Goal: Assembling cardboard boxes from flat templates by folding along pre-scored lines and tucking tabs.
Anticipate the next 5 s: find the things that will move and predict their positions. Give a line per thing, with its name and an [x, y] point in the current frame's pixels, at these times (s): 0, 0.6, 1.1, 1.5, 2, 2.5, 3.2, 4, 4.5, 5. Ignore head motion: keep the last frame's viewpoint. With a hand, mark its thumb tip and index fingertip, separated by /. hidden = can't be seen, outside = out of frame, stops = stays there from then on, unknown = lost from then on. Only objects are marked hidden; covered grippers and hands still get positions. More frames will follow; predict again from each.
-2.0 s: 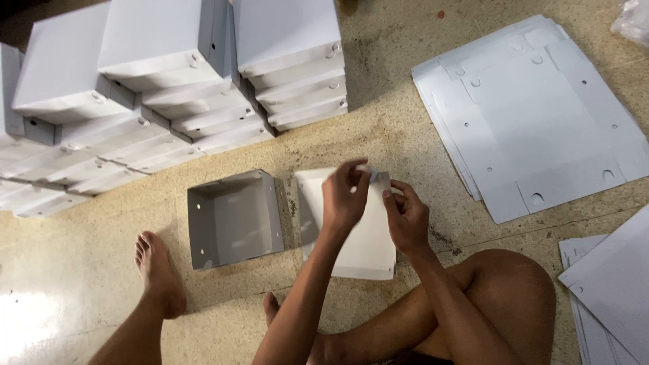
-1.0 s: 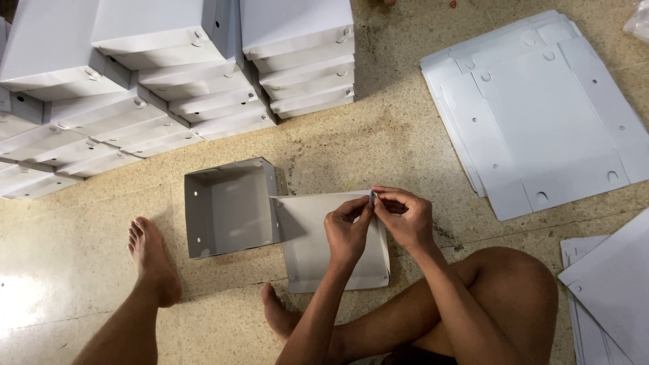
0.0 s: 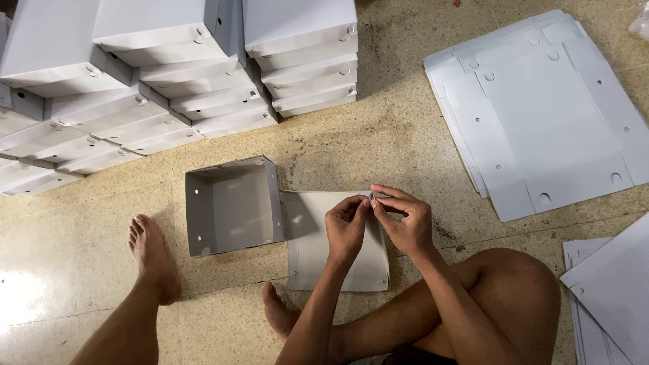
white cardboard box lid: [333, 241] [335, 241] [355, 194] [375, 188] [355, 224] [362, 241] [324, 173] [321, 175] [320, 176] [349, 204]
left hand: [366, 202]/[370, 200] [365, 199]/[367, 192] [405, 227]/[413, 225] [365, 226]/[352, 203] [297, 184]/[298, 166] [295, 183]/[306, 182] [369, 199]/[364, 183] [365, 200]/[367, 190] [368, 201]/[368, 192] [383, 259]/[388, 253]
right hand: [375, 200]/[374, 198] [377, 204]/[369, 196] [413, 185]/[408, 164] [418, 184]/[427, 157] [407, 193]/[406, 158] [414, 176]/[402, 166] [371, 202]/[381, 194] [378, 192]/[375, 193] [374, 198]/[374, 197] [389, 188]/[392, 176]

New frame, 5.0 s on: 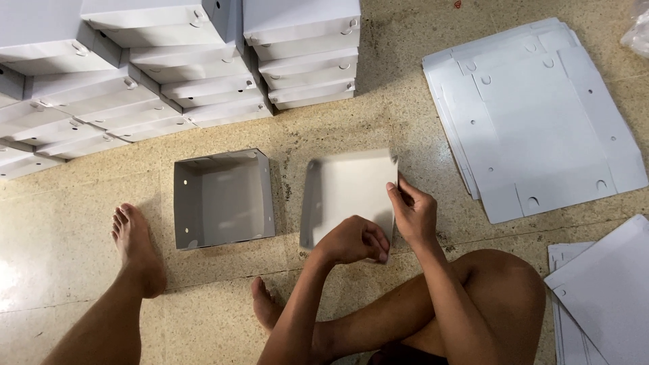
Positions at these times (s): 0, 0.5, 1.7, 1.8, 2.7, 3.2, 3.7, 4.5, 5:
white cardboard box lid: [350, 201] [323, 224] [331, 231] [330, 230] [331, 230] [329, 189] [352, 170] [347, 167] [349, 172]
left hand: [381, 258]/[387, 252] [360, 180]/[358, 177] [374, 201]/[375, 195] [375, 200]/[377, 195] [372, 194]/[369, 187] [385, 203]/[390, 201] [348, 219]/[317, 175] [322, 207]/[284, 196] [338, 215]/[319, 201]
right hand: [392, 187]/[395, 175] [369, 206]/[368, 185] [386, 192]/[381, 192] [384, 194]/[381, 192] [376, 200]/[376, 189] [389, 201]/[390, 176] [380, 225]/[403, 191] [403, 209]/[418, 187] [392, 204]/[400, 187]

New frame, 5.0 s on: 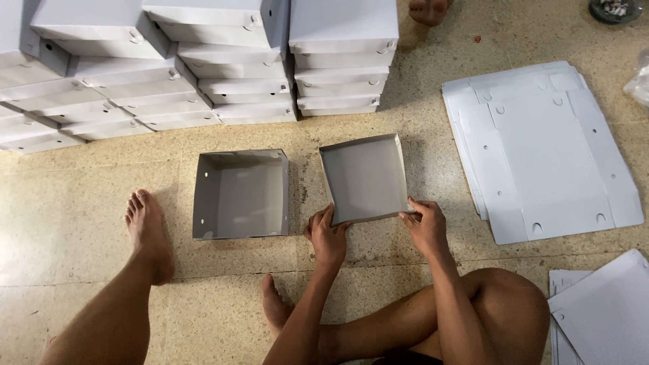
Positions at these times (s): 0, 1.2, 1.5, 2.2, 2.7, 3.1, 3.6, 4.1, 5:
white cardboard box lid: [364, 179] [411, 179] [380, 133] [332, 193] [314, 191] [349, 211] [336, 217] [336, 203] outside
cardboard box base with holes: [240, 195] [302, 183] [333, 192] [339, 229] [348, 187] [371, 216] [367, 214] [381, 188] [332, 35]
left hand: [349, 220]/[332, 205] [269, 229]/[254, 209] [311, 233]/[283, 211] [313, 243]/[299, 212] [335, 242]/[320, 225] [300, 231]/[323, 194] [298, 204]/[322, 173] [360, 250]/[372, 201] [351, 247]/[342, 227]
right hand: [403, 213]/[411, 198] [459, 194]/[455, 183] [409, 158]/[418, 139] [360, 249]/[356, 218] [356, 238]/[353, 213] [387, 212]/[395, 190] [410, 217]/[396, 187] [376, 236]/[416, 198] outside/[388, 21]

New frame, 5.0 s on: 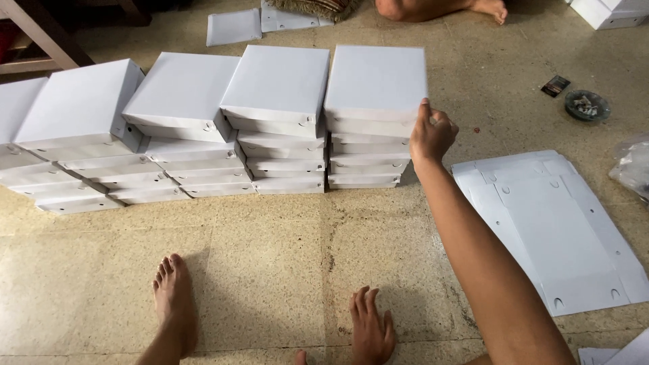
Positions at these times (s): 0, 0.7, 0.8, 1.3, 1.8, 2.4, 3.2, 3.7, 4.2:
white cardboard box lid: [377, 81] [363, 84] stops
cardboard box base template with holes: [558, 235] [558, 235] [558, 235] [569, 236] [597, 237] [642, 183] [490, 335] [393, 277] [381, 260]
left hand: [389, 313]/[379, 292] [383, 322]/[374, 299] [380, 319]/[370, 300] [382, 317]/[374, 297] [383, 318]/[375, 297] [382, 318]/[373, 298] [413, 331]/[406, 293] [346, 306]/[354, 290] [361, 359]/[350, 307]
right hand: [425, 99]/[419, 118] [521, 274]/[541, 260] [495, 275]/[540, 259] [523, 282]/[525, 280] [564, 273]/[567, 270] outside [557, 356]/[555, 350] [447, 287]/[441, 276] [447, 280]/[442, 273]

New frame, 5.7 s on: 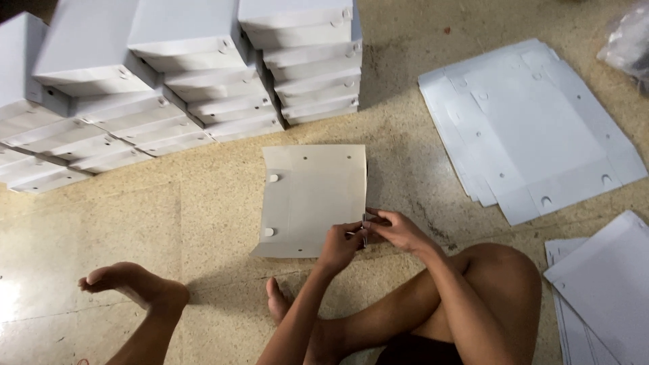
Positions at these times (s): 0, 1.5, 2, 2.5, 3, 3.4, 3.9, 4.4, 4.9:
cardboard box base template with holes: [312, 201] [308, 201] [307, 203] [304, 209] [313, 235] [317, 237] [320, 241] [319, 245] [334, 221]
left hand: [367, 232]/[364, 225] [351, 224]/[352, 224] [352, 235]/[355, 226] [359, 240]/[360, 231] [367, 185]/[362, 184] [365, 219]/[368, 206] [364, 212]/[369, 211] [368, 212]/[367, 202] [377, 270]/[390, 268]
right hand: [361, 227]/[365, 214] [363, 230]/[365, 221] [361, 233]/[364, 220] [362, 225]/[360, 228] [373, 218]/[376, 214] [382, 208]/[390, 196] [379, 209]/[381, 202] [382, 208]/[374, 205] [386, 200]/[398, 187]

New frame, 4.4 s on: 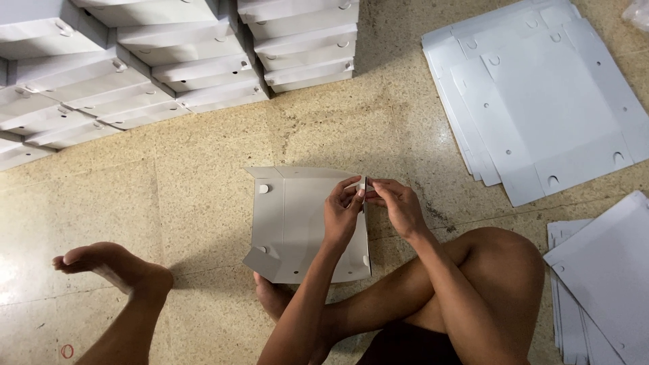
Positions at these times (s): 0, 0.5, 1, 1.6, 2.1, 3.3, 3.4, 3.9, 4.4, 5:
cardboard box base template with holes: [308, 225] [324, 199] [333, 222] [331, 232] [309, 175] [305, 181] [305, 181] [305, 181] [300, 181] [307, 222]
left hand: [362, 190]/[360, 178] [370, 251]/[383, 248] [293, 185]/[295, 179] [286, 170]/[296, 178] [370, 186]/[357, 176] [353, 207]/[349, 202] [353, 209]/[350, 202] [349, 210]/[349, 203] [356, 208]/[352, 203] [349, 194]/[349, 182]
right hand: [377, 186]/[368, 182] [382, 177]/[395, 162] [377, 182]/[374, 173] [380, 175]/[366, 163] [370, 180]/[373, 186] [364, 205]/[364, 196] [361, 206]/[362, 198] [361, 207]/[361, 195] [362, 202]/[358, 202] [358, 198]/[360, 194]

